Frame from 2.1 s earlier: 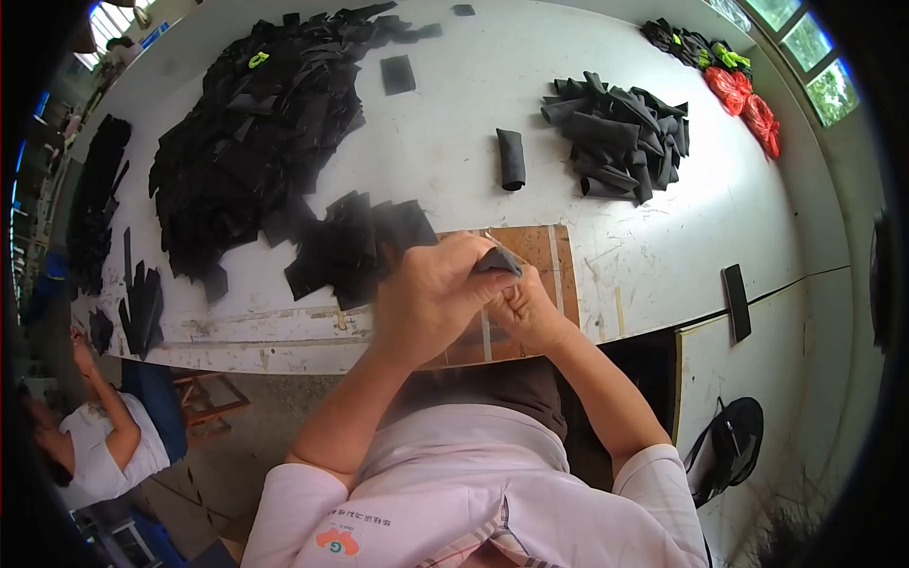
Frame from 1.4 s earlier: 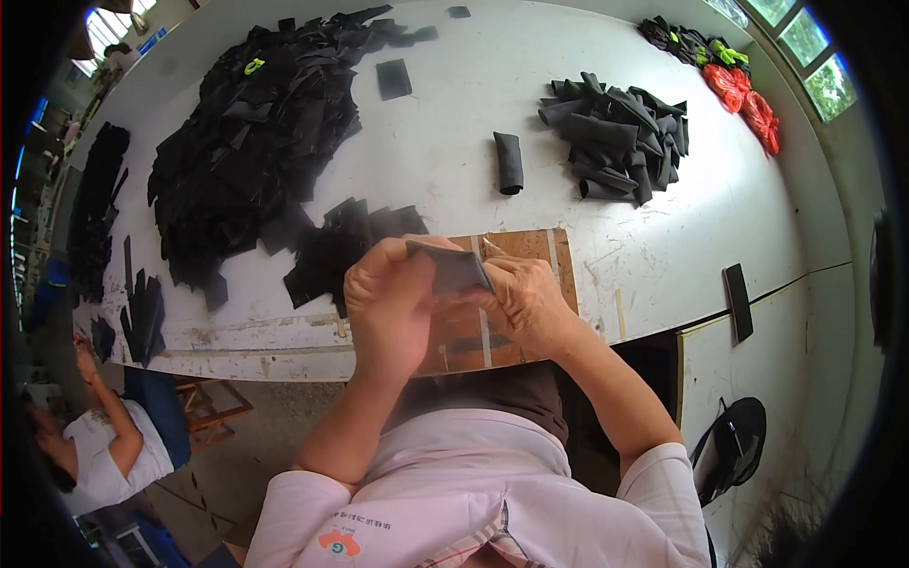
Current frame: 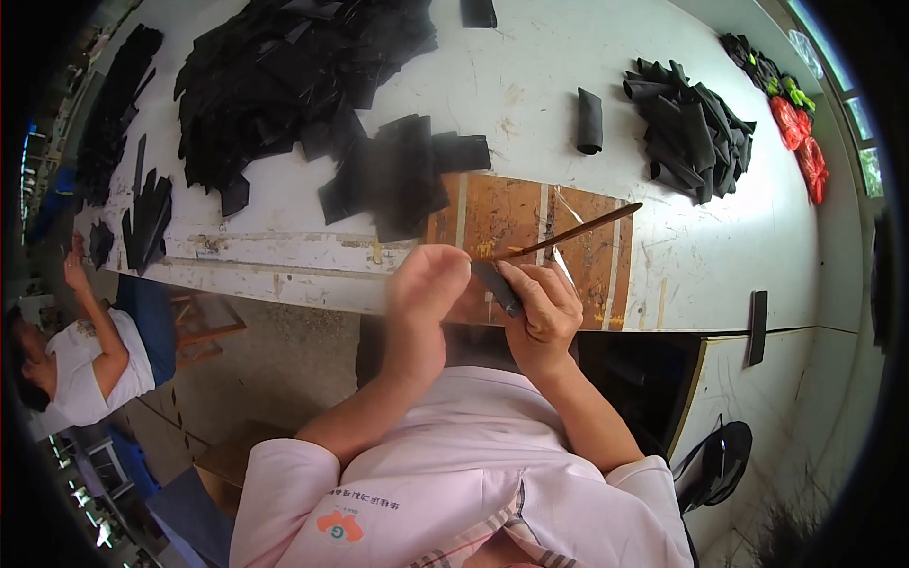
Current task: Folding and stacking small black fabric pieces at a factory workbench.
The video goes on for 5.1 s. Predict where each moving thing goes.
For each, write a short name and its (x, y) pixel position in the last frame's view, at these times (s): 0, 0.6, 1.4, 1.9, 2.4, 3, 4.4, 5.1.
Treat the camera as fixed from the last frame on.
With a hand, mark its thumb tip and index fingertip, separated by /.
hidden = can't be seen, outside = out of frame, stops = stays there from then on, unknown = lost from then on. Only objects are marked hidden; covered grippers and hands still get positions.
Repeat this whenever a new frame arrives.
black fabric sleeve: (497, 287) (495, 288) (486, 353) (501, 344) (479, 331) (472, 235) (591, 261) (543, 194)
left hand: (451, 261)/(460, 255) (462, 279)/(470, 280) (462, 335)/(460, 327) (466, 297)/(480, 303) (467, 343)/(472, 341) (472, 284)/(470, 270) (581, 254)/(594, 210) (505, 184)/(537, 161)
right hand: (509, 296)/(507, 265) (526, 299)/(520, 264) (495, 341)/(500, 328) (509, 327)/(523, 326) (486, 331)/(497, 311) (501, 288)/(503, 274) (641, 233)/(631, 252) (574, 186)/(567, 224)

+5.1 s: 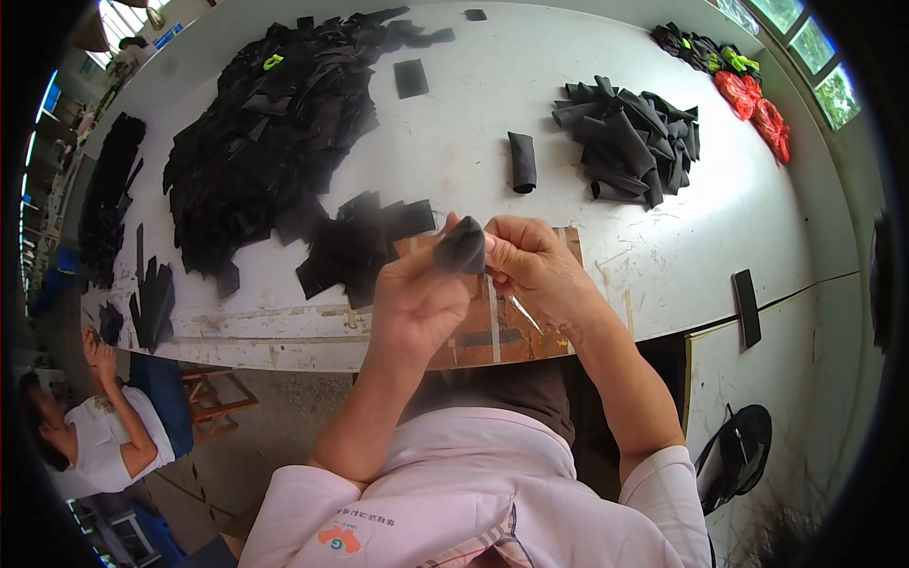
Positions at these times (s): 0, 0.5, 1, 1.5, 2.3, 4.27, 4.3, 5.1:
black fabric sleeve: (463, 247) (493, 261) (508, 255) (510, 263) (497, 271) (584, 88) stops
black fabric sleeve: hidden hidden hidden hidden hidden (406, 296) (408, 298) (433, 329)
left hand: (431, 245)/(457, 219) (471, 271)/(465, 260) (488, 259)/(486, 252) (511, 268)/(504, 259) (447, 251)/(459, 248) (379, 294)/(375, 296) (381, 292)/(377, 291) (407, 325)/(414, 325)
right hand: (483, 234)/(489, 267) (472, 309)/(489, 251) (480, 304)/(497, 280) (484, 294)/(488, 291) (477, 300)/(497, 295) (397, 319)/(405, 309) (405, 321)/(414, 313) (449, 349)/(446, 326)

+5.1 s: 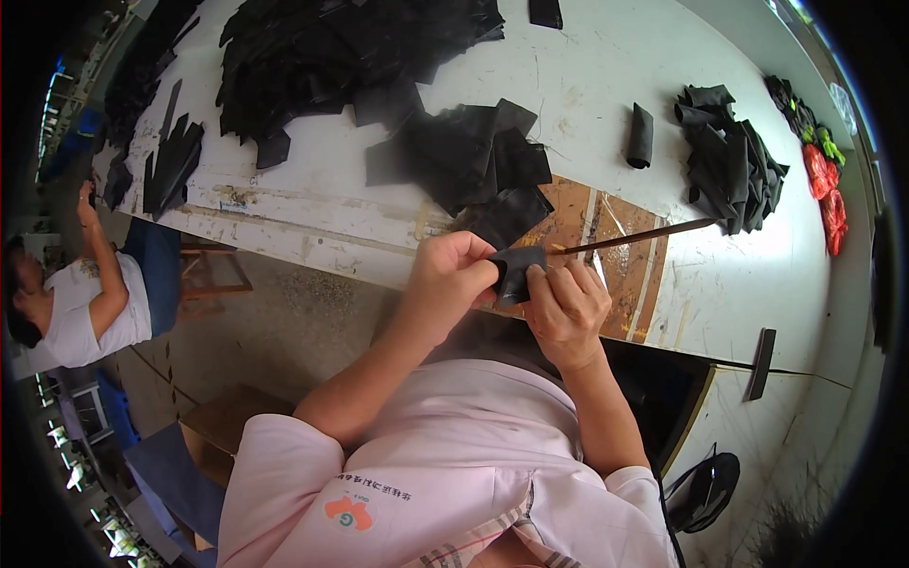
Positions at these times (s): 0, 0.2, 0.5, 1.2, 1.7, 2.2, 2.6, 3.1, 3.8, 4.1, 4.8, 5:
black fabric sleeve: (518, 274) (533, 277) (543, 272) (566, 262) (586, 288) (649, 236) (615, 170) (625, 245) (635, 235) (608, 222) (639, 219) (646, 247)
left hand: (494, 260)/(501, 262) (512, 278)/(511, 271) (539, 288)/(532, 284) (537, 256)/(539, 243) (594, 316)/(603, 281) (656, 197)/(702, 184) (576, 150)/(611, 129) (631, 247)/(625, 208) (650, 240)/(651, 218) (629, 204)/(626, 210) (687, 230)/(671, 215) (695, 254)/(661, 258)
right hand: (523, 300)/(535, 275) (507, 318)/(538, 273) (546, 283)/(549, 272) (579, 281)/(572, 283) (609, 295)/(608, 296) (721, 208)/(698, 240) (651, 179)/(639, 218) (642, 219)/(623, 236) (599, 276)/(627, 237) (577, 284)/(604, 252) (595, 262)/(604, 264) (599, 263)/(607, 258)

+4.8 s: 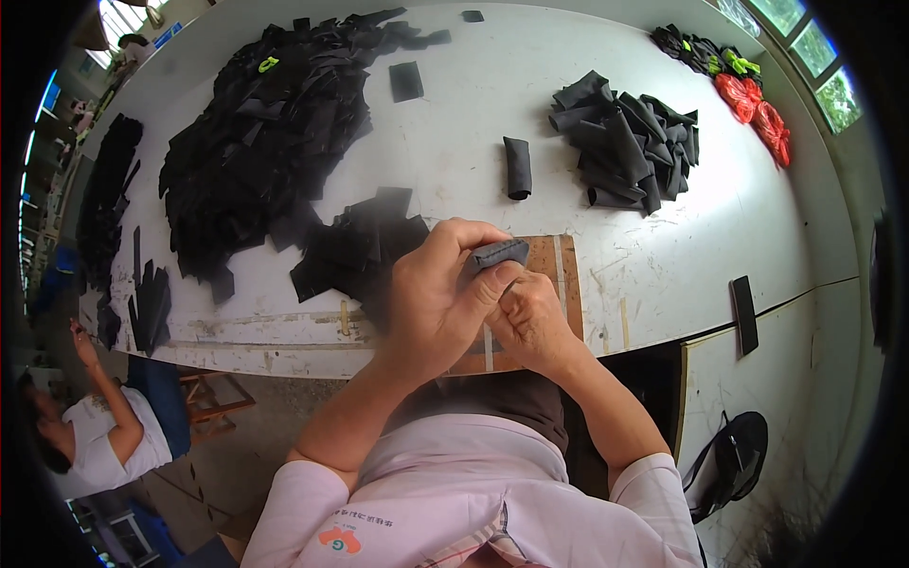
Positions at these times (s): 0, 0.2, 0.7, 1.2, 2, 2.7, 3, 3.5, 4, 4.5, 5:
black fabric sleeve: (497, 256) (519, 275) (563, 235) hidden hidden (541, 252) (530, 276) (477, 268) (559, 200) stops
black fabric sleeve: hidden hidden hidden hidden hidden hidden hidden hidden hidden (387, 255) (446, 322)
left hand: (510, 257)/(500, 247) (533, 273)/(515, 286) (540, 258)/(527, 251) (548, 219)/(547, 204) (547, 262)/(545, 208) (520, 257)/(517, 246) (506, 270)/(498, 272) (429, 264)/(456, 268) (398, 197)/(390, 187) (336, 261)/(339, 258) (432, 334)/(440, 332)
right hand: (470, 309)/(484, 307) (479, 307)/(486, 300) (533, 268)/(545, 285) (544, 235)/(556, 244) (523, 240)/(528, 235) (497, 280)/(512, 305) (489, 286)/(496, 299) (475, 302)/(491, 296) (597, 219)/(558, 237) (406, 347)/(421, 297) (451, 327)/(454, 322)

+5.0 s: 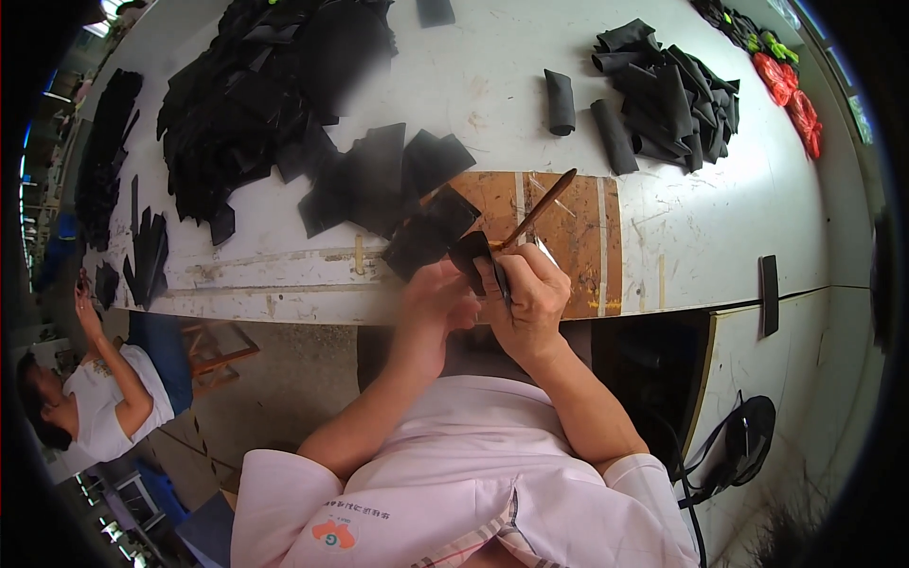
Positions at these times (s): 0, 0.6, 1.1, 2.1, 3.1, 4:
black fabric sleeve: (477, 263) (490, 287) (481, 290) (480, 291) (457, 241) (492, 267)
left hand: (460, 276)/(468, 273) (453, 270)/(463, 271) (450, 282)/(463, 277) (451, 276)/(461, 278) (476, 308)/(476, 296) (480, 276)/(476, 270)
right hand: (485, 268)/(489, 262) (510, 303)/(519, 299) (512, 305)/(518, 300) (507, 305)/(512, 299) (485, 313)/(488, 280) (511, 278)/(513, 275)

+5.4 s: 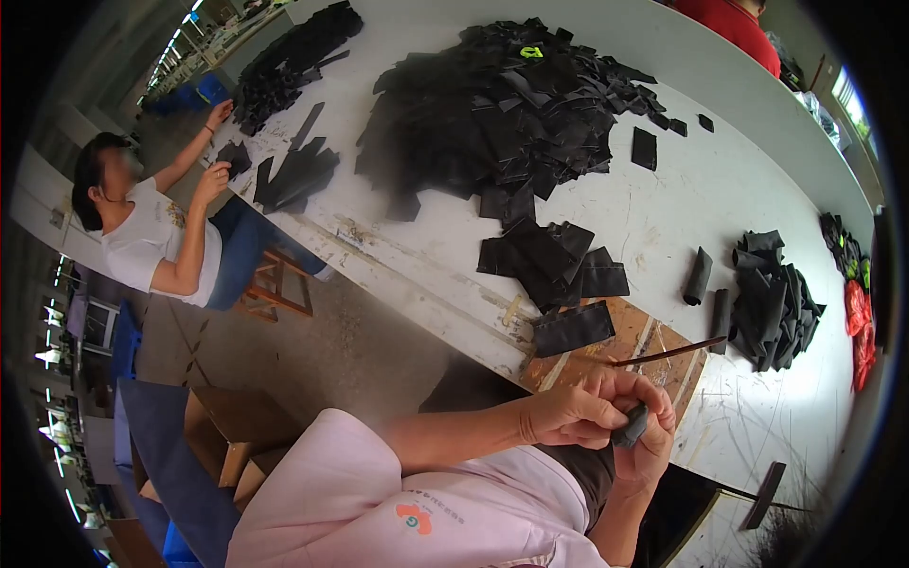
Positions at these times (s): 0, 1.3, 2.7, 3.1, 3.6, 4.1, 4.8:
black fabric sleeve: (631, 426) (670, 329) (676, 337) (682, 355) (685, 365) (664, 334) (810, 297)
black fabric sleeve: (574, 328) hidden hidden hidden hidden hidden (597, 314)
left hand: (628, 426)/(650, 407) (654, 311)/(668, 309) (682, 347)/(680, 342) (706, 322)/(710, 320) (717, 340)/(710, 344) (671, 285)/(669, 307) (572, 319)/(570, 299)
right hand: (647, 410)/(643, 402) (691, 329)/(677, 348) (637, 365)/(646, 361) (641, 381)/(667, 349) (653, 375)/(667, 359) (636, 362)/(653, 369) (751, 329)/(721, 333)

